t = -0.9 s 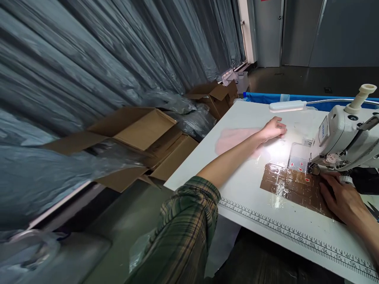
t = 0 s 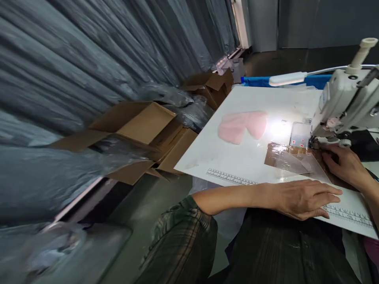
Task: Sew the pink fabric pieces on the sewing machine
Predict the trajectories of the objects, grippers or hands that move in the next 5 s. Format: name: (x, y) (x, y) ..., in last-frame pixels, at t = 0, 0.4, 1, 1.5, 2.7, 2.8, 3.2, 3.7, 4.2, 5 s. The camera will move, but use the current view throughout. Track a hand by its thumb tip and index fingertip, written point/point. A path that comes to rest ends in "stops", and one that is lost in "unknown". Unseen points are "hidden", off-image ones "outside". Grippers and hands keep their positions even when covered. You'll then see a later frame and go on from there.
sheer pale pink fabric piece: (299, 166) (310, 168) (316, 177) (301, 189) (301, 159) (299, 158) (303, 159) (304, 159) (301, 161) (318, 167)
left hand: (328, 210)/(332, 201) (298, 157)/(298, 156) (314, 180)/(307, 170) (304, 175)/(293, 174) (300, 143)/(290, 148) (298, 139)/(289, 146) (292, 132)/(282, 137) (291, 132)/(281, 137) (292, 134)/(281, 138) (281, 118)/(281, 117)
right hand: (323, 153)/(317, 149) (318, 155)/(320, 161) (322, 164)/(304, 160) (326, 186)/(312, 184) (313, 173)/(301, 163) (315, 163)/(303, 162) (320, 150)/(316, 159) (323, 148)/(313, 161) (316, 167)/(312, 168) (320, 151)/(321, 160)

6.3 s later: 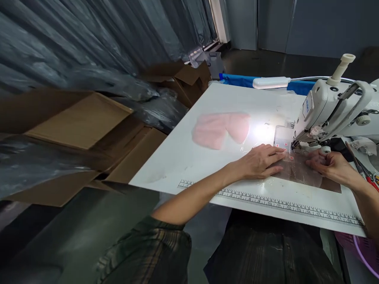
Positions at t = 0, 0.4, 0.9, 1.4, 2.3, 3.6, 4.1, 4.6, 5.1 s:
sheer pale pink fabric piece: (297, 168) (280, 164) (279, 164) (284, 166) stops
left hand: (283, 169)/(287, 162) (283, 162)/(280, 153) (273, 157)/(272, 145) (282, 191)/(281, 191) (282, 185)/(282, 187) (279, 181)/(281, 182) (282, 179)/(283, 180) (283, 182)/(281, 182) (283, 184)/(280, 183)
right hand: (303, 163)/(306, 163) (288, 156)/(283, 156) (293, 166)/(285, 159) (294, 166)/(287, 158) (298, 166)/(287, 159) (298, 166)/(287, 161) (298, 167)/(287, 162) (299, 166)/(287, 160) (299, 171)/(286, 170)

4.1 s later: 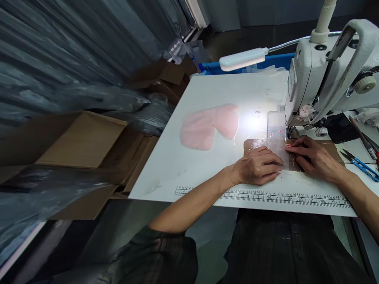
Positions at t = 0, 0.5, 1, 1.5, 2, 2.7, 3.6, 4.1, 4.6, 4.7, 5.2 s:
left hand: (279, 171)/(280, 171) (280, 173)/(279, 173) (280, 175)/(278, 174) (284, 150)/(281, 147) (286, 145)/(284, 136) (283, 143)/(286, 135) (285, 144)/(286, 136) (287, 145)/(283, 141) (282, 151)/(283, 146) (283, 150)/(283, 145) (284, 143)/(283, 137)
right hand: (296, 154)/(283, 150) (297, 153)/(283, 148) (296, 159)/(284, 159) (297, 159)/(284, 159) (296, 155)/(284, 151) (295, 155)/(283, 150) (296, 154)/(284, 150) (297, 153)/(284, 150) (296, 154)/(284, 149) stops

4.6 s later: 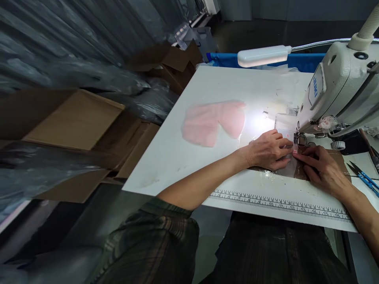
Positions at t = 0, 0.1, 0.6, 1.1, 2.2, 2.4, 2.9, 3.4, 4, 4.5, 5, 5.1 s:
sheer pale pink fabric piece: (288, 164) (288, 164) (290, 158) (291, 150) (293, 154) (293, 153) (293, 147) (293, 149) (293, 150) (290, 140) (289, 136) (289, 136)
left hand: (289, 157)/(289, 152) (290, 156)/(289, 151) (291, 149)/(290, 142) (291, 144)/(291, 136) (291, 155)/(289, 158) (290, 155)/(288, 156) (291, 156)/(289, 158) (289, 156)/(289, 159) (288, 165)/(289, 161) (287, 162)/(289, 154) (286, 160)/(290, 149) (286, 160)/(290, 149)
right hand: (303, 162)/(291, 156) (304, 162)/(291, 156) (304, 162)/(291, 153) (307, 159)/(295, 149) (301, 162)/(295, 155) (298, 161)/(293, 158) (310, 150)/(303, 149) (306, 151)/(301, 148) (303, 158)/(292, 152) (301, 156)/(292, 148) stops

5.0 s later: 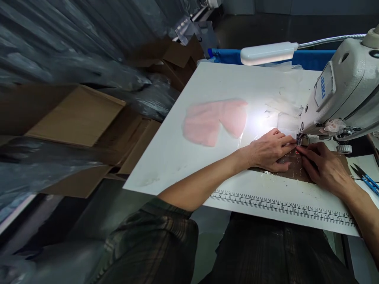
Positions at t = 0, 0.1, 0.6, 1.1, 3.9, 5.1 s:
sheer pale pink fabric piece: (291, 137) (292, 137) (290, 131) (290, 130) hidden hidden
sheer pale pink fabric piece: hidden hidden hidden hidden (260, 126) (298, 162)
left hand: (288, 162)/(292, 150) (289, 161)/(293, 150) (290, 162)/(295, 143) (292, 160)/(296, 141) (254, 146)/(256, 151) (290, 146)/(281, 145)
right hand: (303, 158)/(296, 148) (303, 157)/(295, 147) (319, 139)/(315, 150) (320, 150)/(316, 151) (287, 187)/(282, 174) (312, 151)/(309, 154)

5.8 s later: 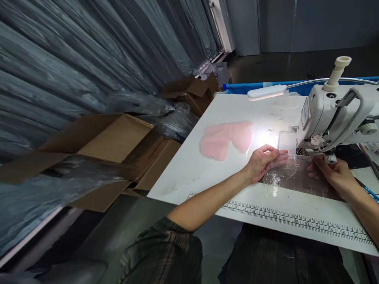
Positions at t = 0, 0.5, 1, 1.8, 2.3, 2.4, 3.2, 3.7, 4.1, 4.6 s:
sheer pale pink fabric piece: (297, 173) (315, 219) (309, 178) (307, 176) (282, 174) (284, 173) (283, 172) (284, 174) (284, 174) (290, 175)
left hand: (282, 150)/(275, 153) (292, 196)/(284, 187) (289, 175)/(292, 170) (294, 205)/(304, 186) (282, 161)/(279, 161) (283, 171)/(279, 160) (279, 163)/(274, 152) (281, 164)/(275, 152) (279, 164)/(274, 152) (288, 168)/(285, 163)
right hand: (311, 157)/(308, 164) (335, 214)/(321, 209) unknown

